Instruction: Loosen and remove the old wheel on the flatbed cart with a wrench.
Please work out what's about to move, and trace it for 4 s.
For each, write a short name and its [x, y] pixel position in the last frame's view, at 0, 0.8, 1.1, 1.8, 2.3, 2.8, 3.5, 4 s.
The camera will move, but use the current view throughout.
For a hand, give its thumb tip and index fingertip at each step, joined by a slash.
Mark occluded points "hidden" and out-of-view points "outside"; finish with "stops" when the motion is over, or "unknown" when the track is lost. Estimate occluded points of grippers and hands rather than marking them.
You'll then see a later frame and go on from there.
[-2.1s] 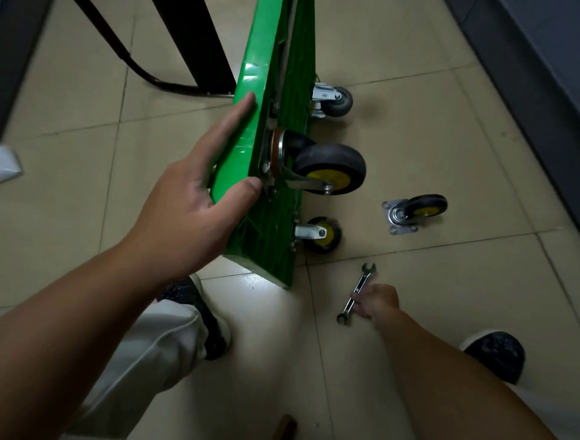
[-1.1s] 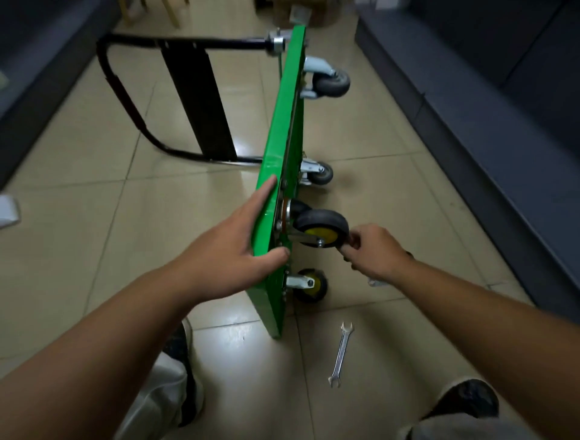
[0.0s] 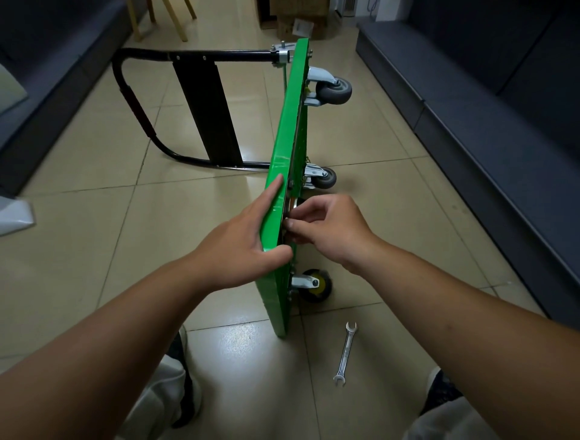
small steel nut: [286, 218] hidden hidden hidden [289, 221] [289, 220] [293, 225] [326, 306]
right hand: [287, 225]/[290, 221] [286, 219]/[292, 213] [286, 222]/[289, 226] [285, 225]/[289, 219] [284, 231]/[293, 223] [284, 227]/[290, 222] [291, 234]/[294, 221] [328, 314]/[327, 307]

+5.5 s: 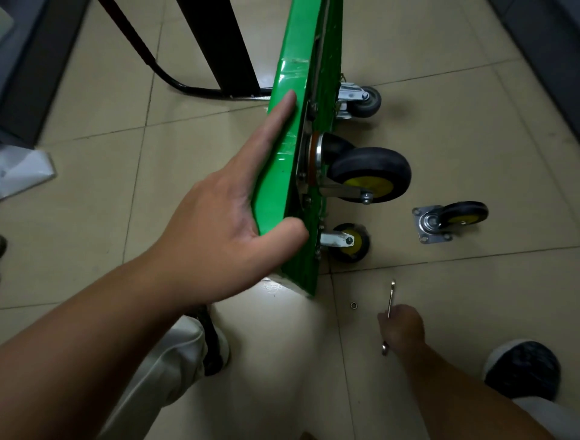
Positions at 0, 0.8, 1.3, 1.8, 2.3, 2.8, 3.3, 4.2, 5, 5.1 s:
silver open-ended wrench: [389, 317] [374, 295] [331, 296] [325, 308] [324, 320] [322, 288] [320, 283] [331, 286] [371, 308] [387, 300]
left hand: [298, 222]/[294, 91] [310, 198]/[299, 96] [290, 172]/[299, 93] [297, 172]/[298, 95] [308, 173]/[297, 92] [300, 170]/[295, 92] [299, 173]/[293, 95] [316, 196]/[308, 99] [325, 205]/[316, 90] [324, 200]/[312, 89]
right hand: [384, 315]/[389, 321] [366, 261]/[357, 234] [328, 244]/[307, 229] [316, 246]/[297, 229] [316, 258]/[286, 244] [325, 241]/[291, 235] [323, 250]/[292, 237] [318, 264]/[326, 217] [375, 287]/[358, 263] [382, 276]/[357, 258]

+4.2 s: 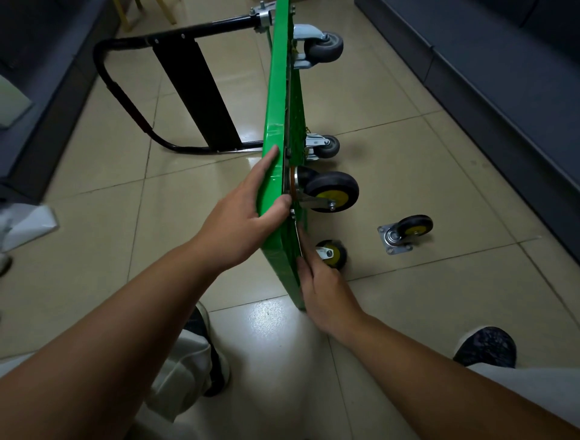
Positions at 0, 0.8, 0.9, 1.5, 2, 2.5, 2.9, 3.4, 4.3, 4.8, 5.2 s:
silver open-ended wrench: [300, 249] [336, 271] [341, 254] [300, 239] [292, 237] [293, 245] [295, 242] [300, 235] [290, 231] [290, 234] [296, 242]
left hand: [287, 199]/[278, 145] [292, 201]/[281, 139] [291, 200]/[279, 139] [276, 184]/[274, 141] [273, 184]/[270, 142] [275, 182]/[271, 141] [273, 182]/[268, 141] [275, 182]/[270, 141] stops
right hand: [298, 258]/[299, 222] [343, 273]/[330, 259] [344, 260]/[326, 252] [300, 238]/[287, 229] [289, 240]/[268, 224] [290, 247]/[272, 223] [294, 249]/[279, 223] [294, 234]/[278, 230] [292, 244]/[275, 246] [291, 246]/[268, 242] [295, 247]/[288, 224]

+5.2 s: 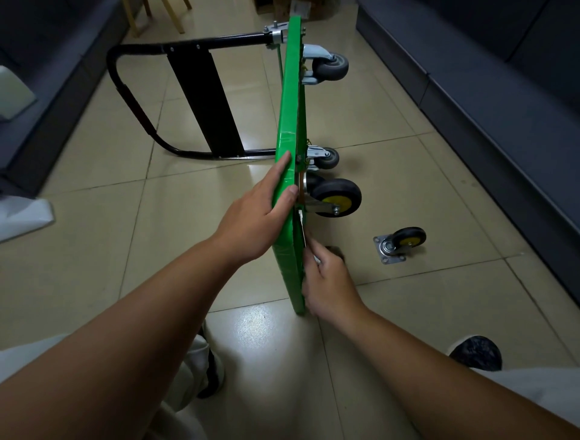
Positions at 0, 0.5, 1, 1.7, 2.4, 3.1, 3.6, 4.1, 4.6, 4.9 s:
silver open-ended wrench: [304, 243] [316, 254] [321, 239] [306, 250] [325, 256] [315, 238] [307, 253] [314, 250] [327, 262] [318, 243]
left hand: [295, 186]/[288, 147] [304, 195]/[294, 148] [306, 190]/[296, 148] [301, 190]/[292, 147] [306, 191]/[297, 147] [308, 192]/[299, 148] [297, 188]/[289, 147] [301, 189]/[293, 146] stops
right hand: [303, 247]/[297, 226] [318, 263]/[312, 232] [325, 240]/[308, 235] [302, 252]/[291, 236] [334, 272]/[328, 246] [314, 229]/[303, 235] [305, 249]/[293, 233] [317, 257]/[308, 228] [327, 254]/[319, 262] [317, 234]/[307, 241]

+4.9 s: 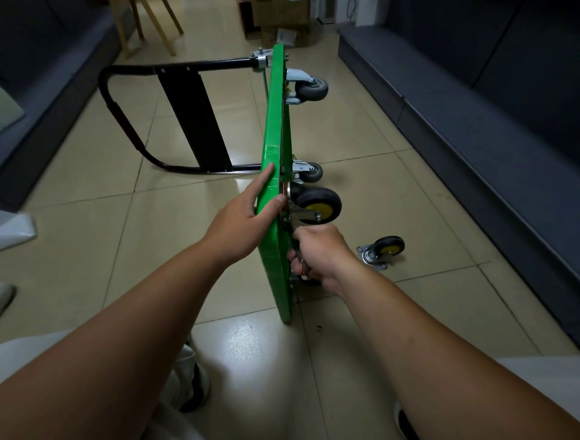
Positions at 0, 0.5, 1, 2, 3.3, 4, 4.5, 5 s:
silver open-ended wrench: [298, 247] [287, 249] [291, 252] [297, 247] [326, 319] [293, 250] [289, 256] [337, 320]
right hand: [297, 238]/[287, 245] [286, 246]/[274, 255] [288, 254]/[281, 230] [298, 237]/[284, 244] [318, 304]/[320, 310] [294, 239]/[281, 250] [287, 256]/[280, 238] [337, 326]/[335, 328]

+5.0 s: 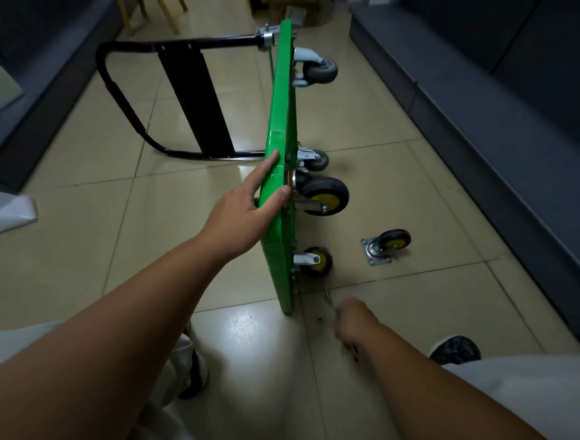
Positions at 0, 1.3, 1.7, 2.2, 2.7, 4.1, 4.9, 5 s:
silver open-ended wrench: [337, 315] [295, 248] [299, 249] [314, 264] [297, 243] [327, 305] [299, 236] [296, 244]
right hand: [337, 320]/[336, 322] [291, 247]/[287, 234] [299, 255]/[298, 225] [315, 257]/[306, 260] [294, 227]/[278, 229] [320, 291]/[319, 298] [300, 229]/[289, 238] [297, 234]/[287, 242]

